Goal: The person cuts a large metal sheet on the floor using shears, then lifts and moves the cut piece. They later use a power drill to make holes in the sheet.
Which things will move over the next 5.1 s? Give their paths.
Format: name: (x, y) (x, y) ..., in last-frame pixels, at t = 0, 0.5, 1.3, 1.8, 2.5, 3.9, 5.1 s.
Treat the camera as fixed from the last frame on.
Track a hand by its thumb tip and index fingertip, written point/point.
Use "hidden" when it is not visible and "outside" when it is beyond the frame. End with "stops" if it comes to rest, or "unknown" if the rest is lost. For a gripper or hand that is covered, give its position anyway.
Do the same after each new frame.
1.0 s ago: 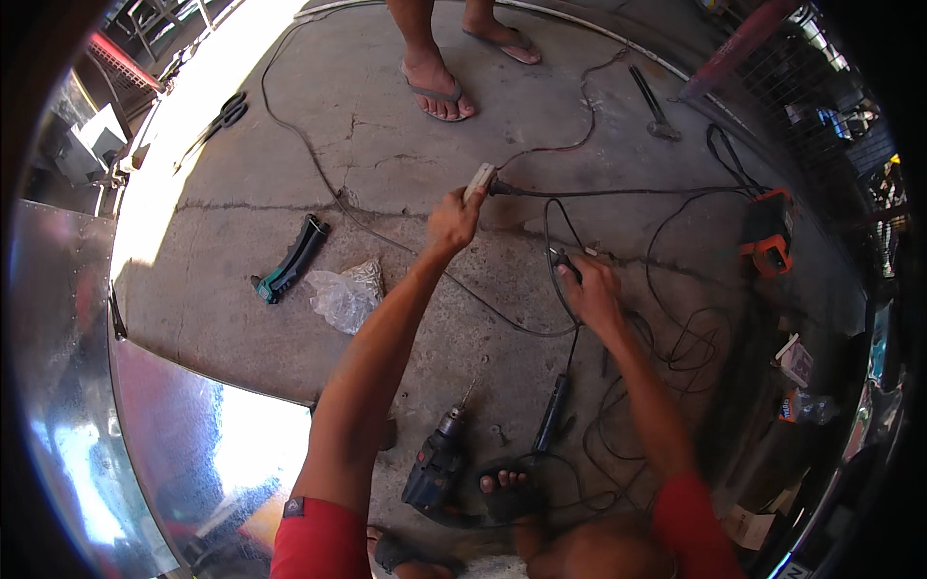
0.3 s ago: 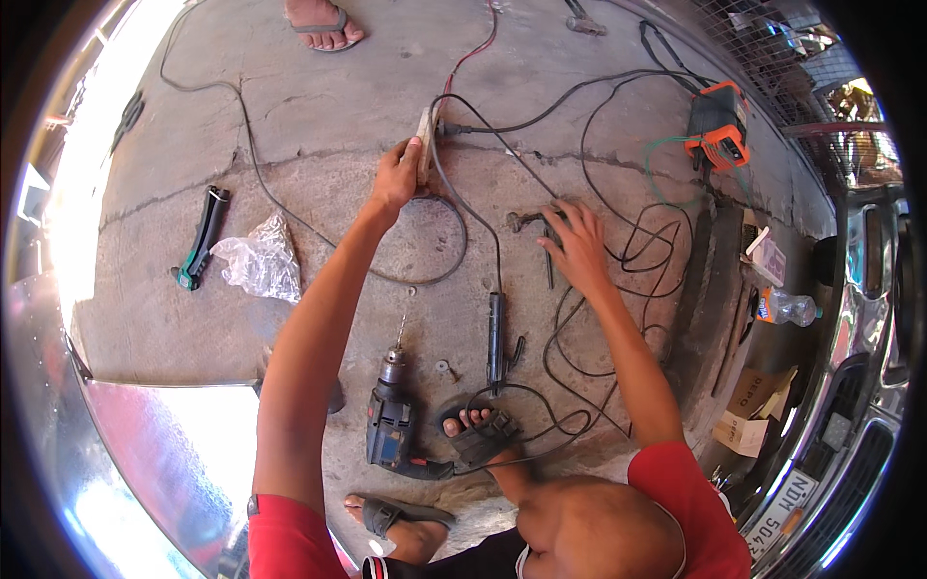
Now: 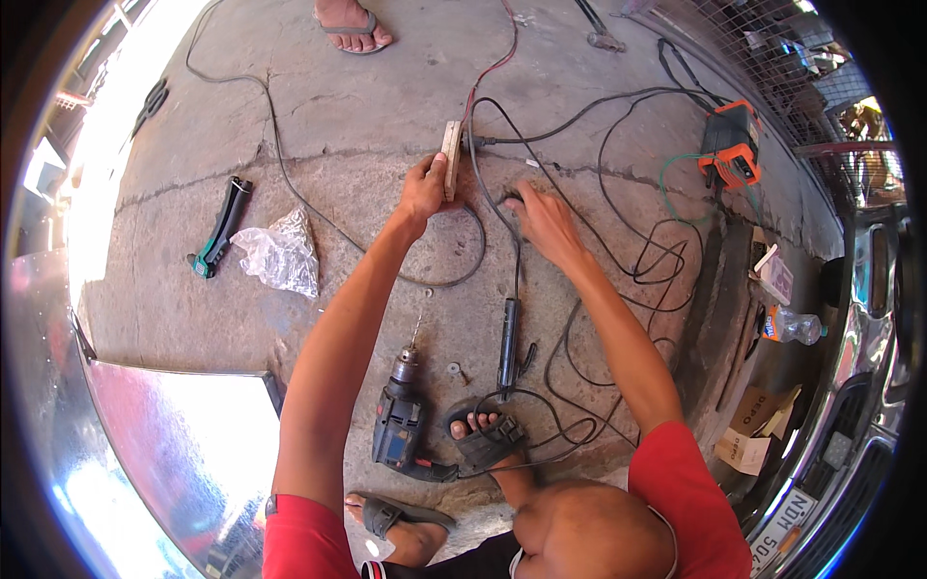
dark electric power drill: (401, 420) (401, 420) (411, 408) (319, 504) (274, 555) outside hidden
black drill plug and cord: (511, 200) (476, 176) (474, 182) (474, 182) (474, 182) hidden hidden
black welding electrode holder: (508, 346) (508, 346) (508, 346) (508, 346) (709, 270) hidden hidden
left hand: (443, 152)/(454, 159) (437, 153)/(463, 170) (433, 425)/(389, 376) (343, 519)/(309, 448) (295, 572)/(249, 512) outside outside
right hand: (512, 210)/(515, 199) (478, 181)/(478, 177) (567, 332)/(580, 296) (582, 377)/(564, 354) (710, 252)/(705, 245) outside unknown

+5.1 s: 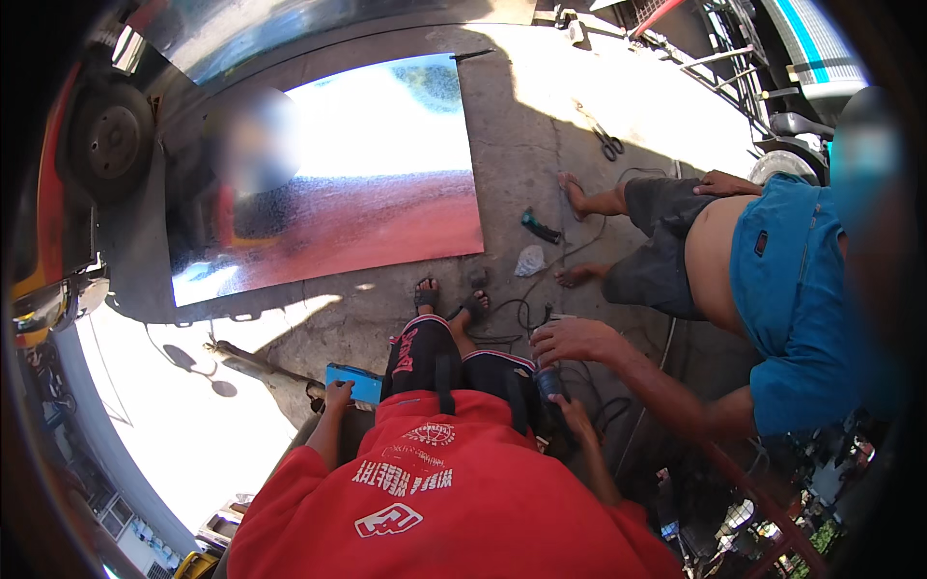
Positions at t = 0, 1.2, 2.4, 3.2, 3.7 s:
dark electric power drill: (550, 388) (546, 247) hidden hidden hidden
green and black hand riveter: (540, 227) (540, 227) (540, 227) (538, 226) (515, 234)
left hand: (354, 379)/(348, 381) (353, 404)/(353, 402) (469, 305)/(467, 308) (461, 268)/(461, 279) (475, 281)/(467, 279)
right hand: (552, 398)/(555, 405) (542, 230)/(540, 249) (504, 285)/(507, 285) (551, 217)/(554, 216) (512, 239)/(516, 237)

